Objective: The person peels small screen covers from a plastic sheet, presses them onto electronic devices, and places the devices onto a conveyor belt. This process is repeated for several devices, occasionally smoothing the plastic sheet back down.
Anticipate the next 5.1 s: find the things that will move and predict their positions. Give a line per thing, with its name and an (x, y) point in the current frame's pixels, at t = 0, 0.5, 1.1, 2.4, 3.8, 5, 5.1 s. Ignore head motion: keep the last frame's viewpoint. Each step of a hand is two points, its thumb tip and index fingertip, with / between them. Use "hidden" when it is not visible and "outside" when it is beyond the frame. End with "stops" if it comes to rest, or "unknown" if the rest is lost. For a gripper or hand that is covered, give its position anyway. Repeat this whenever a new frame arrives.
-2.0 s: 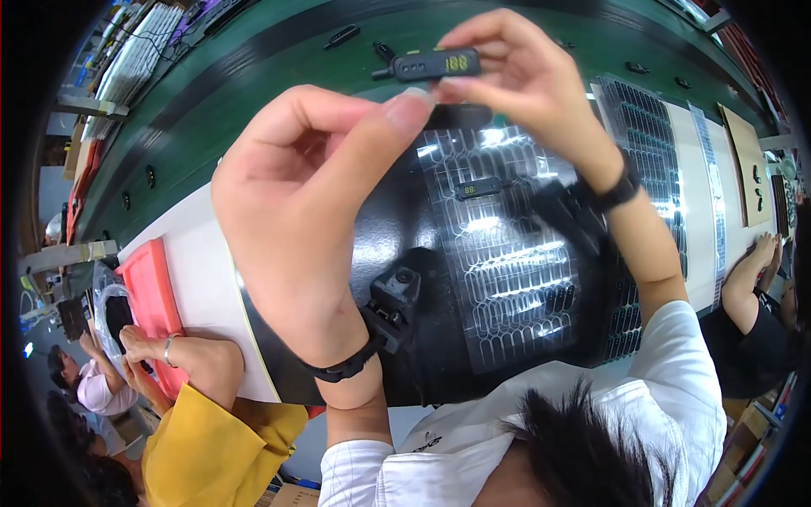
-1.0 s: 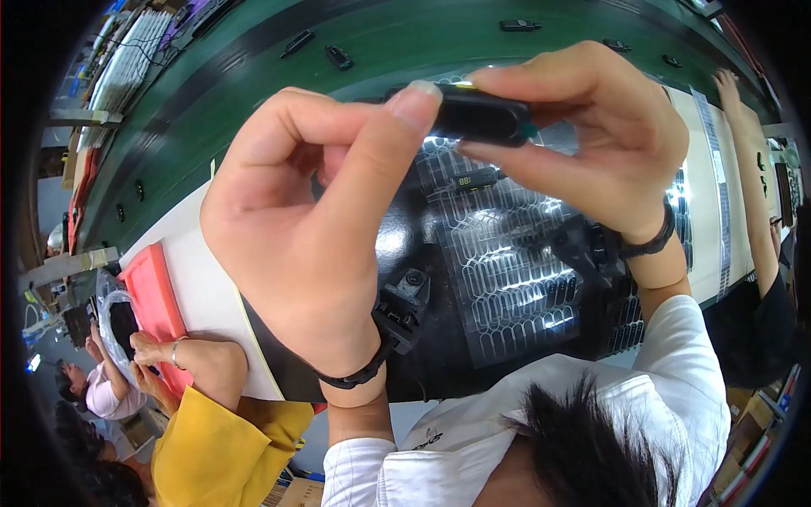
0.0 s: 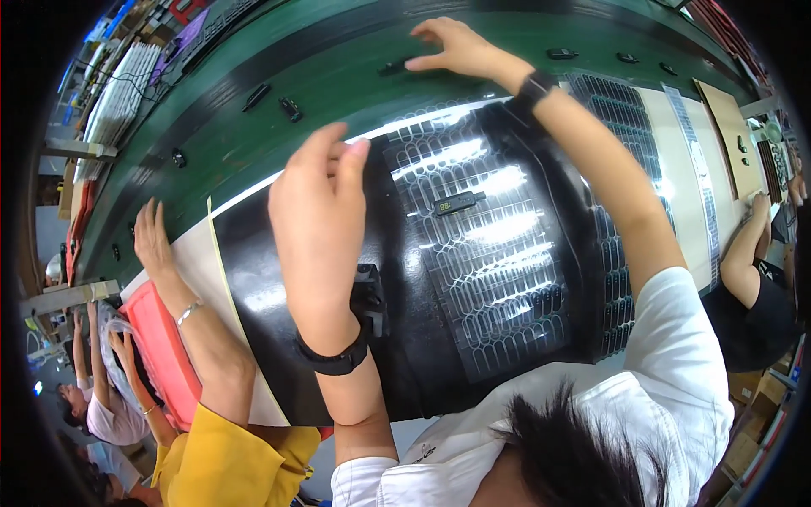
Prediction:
black device with yellow buttons: (398, 66) (125, 241) stops
black device with yellow buttons: (460, 86) (445, 105) (505, 220) (526, 190) (356, 96) stops
black device with yellow buttons: (561, 53) (561, 53) (561, 53) (561, 53) (415, 64) hidden hidden
black device with yellow buttons: (627, 57) (627, 57) (627, 57) (627, 57) (627, 57) (415, 168) (407, 172)
small black screen cover: hidden hidden hidden (527, 199) (356, 96) hidden hidden
small black screen cover: hidden hidden hidden (402, 61) (274, 48) (375, 78) (382, 65)
left hand: (357, 143)/(346, 139) (524, 275)/(520, 256) (581, 327)/(583, 322) (485, 175)/(360, 90) (371, 163)/(269, 78) (402, 164)/(352, 91) (404, 167)/(358, 93)
right hand: (413, 50)/(417, 39) (444, 98)/(450, 103) (501, 211)/(490, 212) (546, 221)/(555, 161) (418, 70)/(415, 63) (448, 179)/(427, 131) (447, 177)/(423, 125)

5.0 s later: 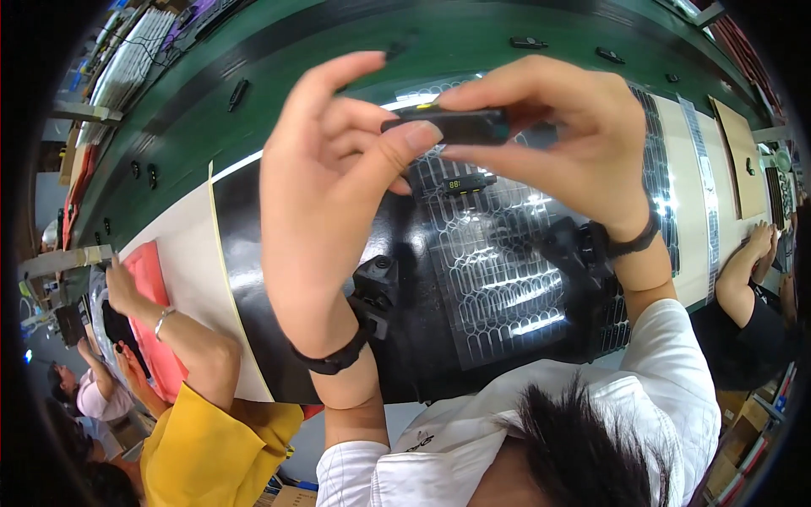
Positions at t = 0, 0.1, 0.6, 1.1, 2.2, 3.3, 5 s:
black device with yellow buttons: (446, 125) (438, 125) (427, 48) (400, 38) (400, 38) (400, 38) hidden
black device with yellow buttons: (528, 43) (528, 43) (486, 35) (467, 33) (479, 106) (416, 66) (416, 66)
small black screen cover: (454, 129) (448, 129) (430, 45) (400, 38) (400, 38) (400, 38) hidden
small black screen cover: (402, 47) (411, 35) hidden hidden (488, 114) hidden hidden
left hand: (420, 135)/(376, 58) (423, 137)/(382, 60) (393, 113)/(371, 81) (389, 112)/(377, 119) (423, 105)/(418, 125) (415, 76)/(413, 80) unknown
right hand: (465, 155)/(450, 103) (464, 153)/(447, 97) (451, 55)/(438, 28) (463, 46)/(462, 31) (480, 141)/(475, 72) (505, 104)/(501, 88) unknown

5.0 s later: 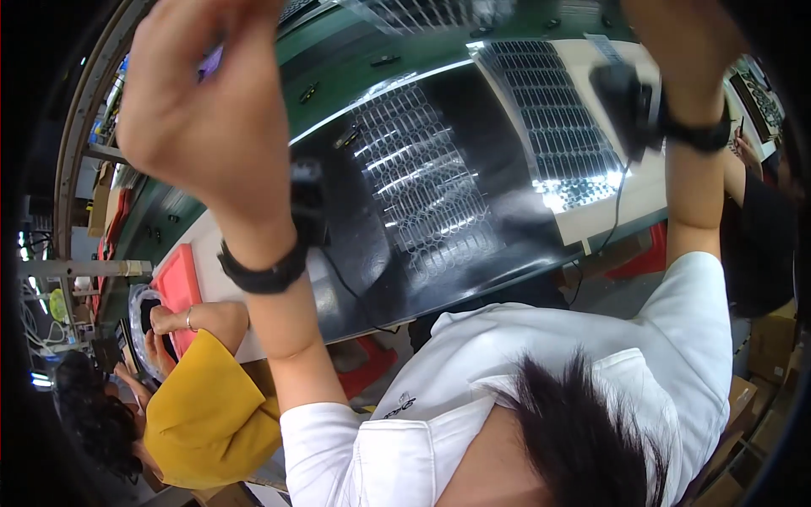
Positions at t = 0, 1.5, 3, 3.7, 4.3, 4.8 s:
black device with yellow buttons: hidden hidden (375, 39) (284, 77) (295, 74) (302, 83)
plastic sheet of black screen covers: (431, 13) (454, 163) (436, 196) stops
small black screen cover: hidden hidden hidden (284, 107) (323, 86) (327, 90)
small black screen cover: hidden hidden hidden (275, 142) (298, 137) (296, 128)
small black screen cover: hidden hidden hidden (250, 86) (289, 60) (274, 71)
left hand: (293, 12)/(295, 7) (457, 279)/(431, 217) (396, 89)/(392, 76) (262, 113)/(237, 101) (304, 90)/(272, 73) (308, 98)/(277, 79)

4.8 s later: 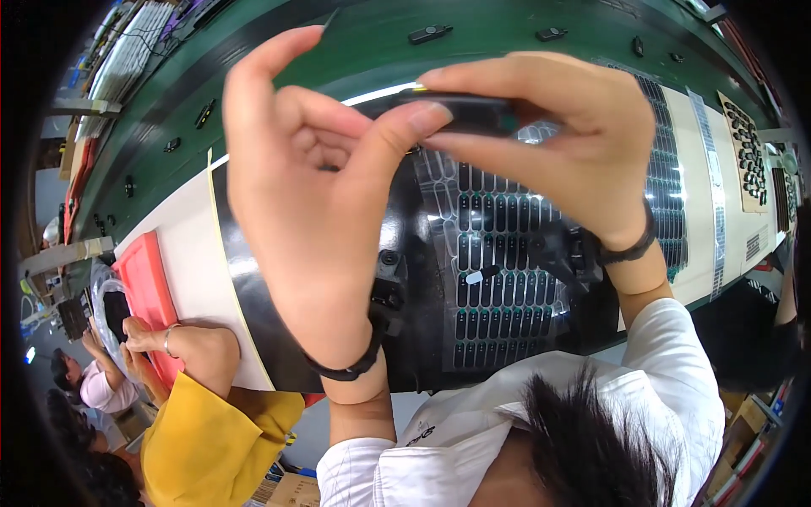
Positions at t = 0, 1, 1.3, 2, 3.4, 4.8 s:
black device with yellow buttons: (450, 112) (325, 48) stops
black device with yellow buttons: (430, 33) (382, 32) (385, 60) (418, 101) (328, 26) (328, 26)
black device with yellow buttons: (550, 33) (550, 33) (550, 33) (550, 33) (412, 29) (390, 81)
small black screen cover: (463, 118) (325, 48) stops
small black screen cover: (374, 185) (343, 119) (361, 116) (422, 109) (328, 26) (328, 26)
small black screen cover: (329, 22) (304, 38) (251, 15) (252, 15) hidden (392, 87)
left hand: (401, 109)/(331, 40) (357, 115)/(301, 52) (341, 111)/(249, 41) (380, 103)/(260, 23) (352, 101)/(337, 105) (377, 80)/(370, 85)
right hand: (460, 137)/(443, 81) (382, 45)/(379, 24) (394, 78)/(381, 40) (430, 131)/(416, 69) (410, 46)/(406, 27) (409, 77)/(396, 65)

